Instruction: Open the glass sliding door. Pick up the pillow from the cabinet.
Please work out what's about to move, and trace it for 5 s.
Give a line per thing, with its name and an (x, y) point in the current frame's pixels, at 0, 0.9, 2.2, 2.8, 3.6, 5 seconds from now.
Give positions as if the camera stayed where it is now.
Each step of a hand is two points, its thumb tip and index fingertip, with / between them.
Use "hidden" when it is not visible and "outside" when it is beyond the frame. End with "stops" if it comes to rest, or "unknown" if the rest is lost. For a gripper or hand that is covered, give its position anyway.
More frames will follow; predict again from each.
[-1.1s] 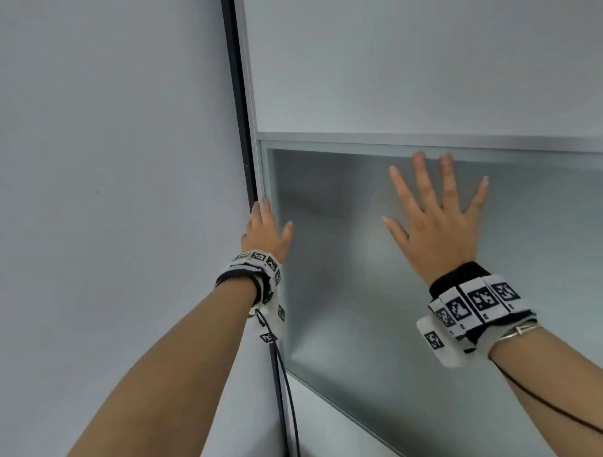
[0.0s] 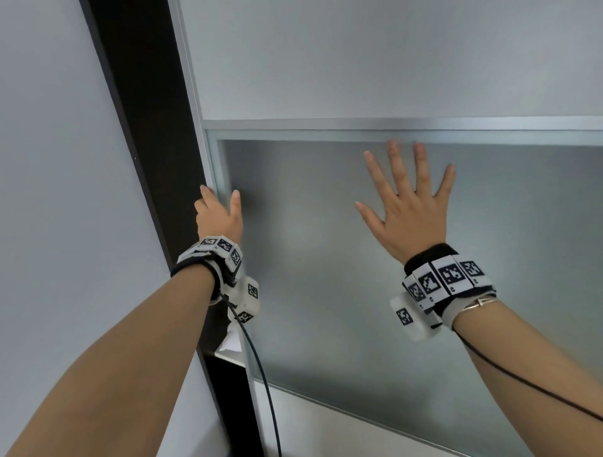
frosted glass sliding door: (424, 269) outside outside outside outside hidden
white pillow: (232, 341) (232, 341) (232, 341) (232, 341) (232, 341) (353, 337)
left hand: (234, 191)/(201, 186) (428, 216)/(410, 219) outside outside (502, 282)/(502, 282) (314, 331)/(279, 320)
right hand: (360, 199)/(374, 152) (484, 237)/(505, 182) outside outside outside (419, 353)/(452, 352)

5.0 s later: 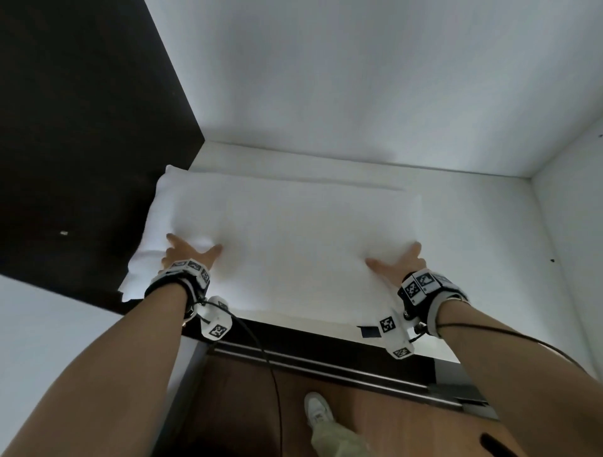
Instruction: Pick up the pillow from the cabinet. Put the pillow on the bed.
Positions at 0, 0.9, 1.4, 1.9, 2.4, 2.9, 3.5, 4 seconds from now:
white pillow: (281, 245) (254, 347) outside hidden hidden hidden outside hidden
left hand: (222, 247)/(168, 237) (155, 279)/(156, 302) outside unknown
right hand: (367, 260)/(411, 249) (395, 287)/(416, 267) outside/(347, 414) unknown

